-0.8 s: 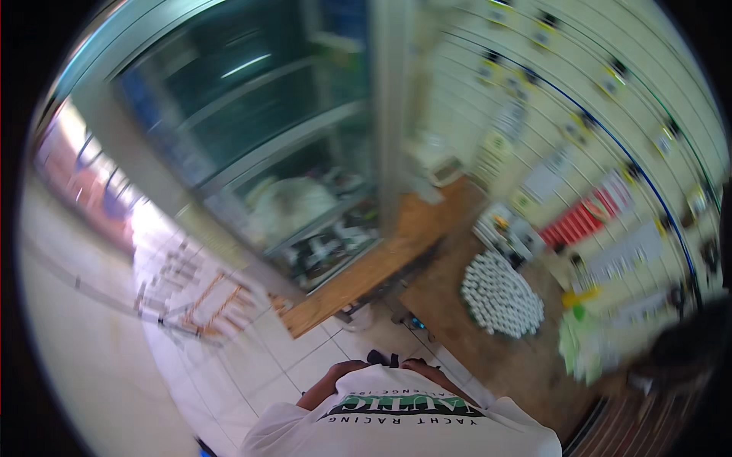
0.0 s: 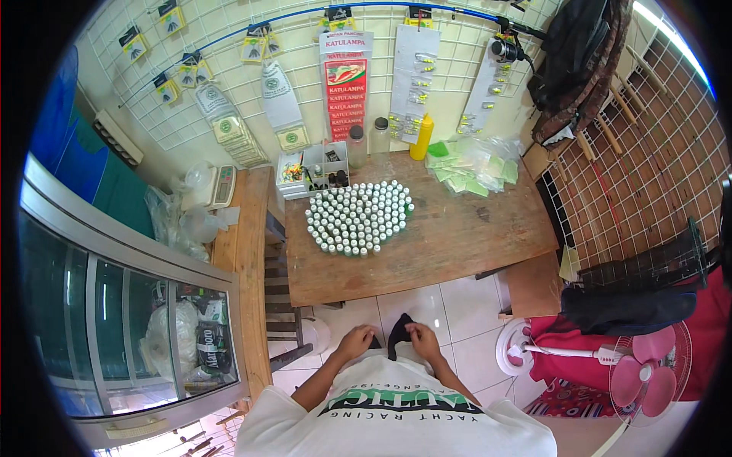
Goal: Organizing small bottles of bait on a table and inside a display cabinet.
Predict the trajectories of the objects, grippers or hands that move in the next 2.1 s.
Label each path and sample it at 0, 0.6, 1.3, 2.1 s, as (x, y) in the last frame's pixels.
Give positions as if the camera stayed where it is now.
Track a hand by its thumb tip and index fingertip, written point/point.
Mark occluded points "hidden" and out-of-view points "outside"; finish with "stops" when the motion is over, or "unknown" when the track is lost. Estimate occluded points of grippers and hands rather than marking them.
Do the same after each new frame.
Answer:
small green bait bottle with white cap: (403, 224) (403, 224) (402, 215) (411, 203)
left hand: (371, 335)/(376, 330) (399, 240)/(401, 221) (403, 231)/(398, 209) (414, 205)/(408, 191)
right hand: (411, 330)/(406, 326) (415, 228)/(416, 213) (410, 220)/(408, 211) (424, 198)/(422, 188)

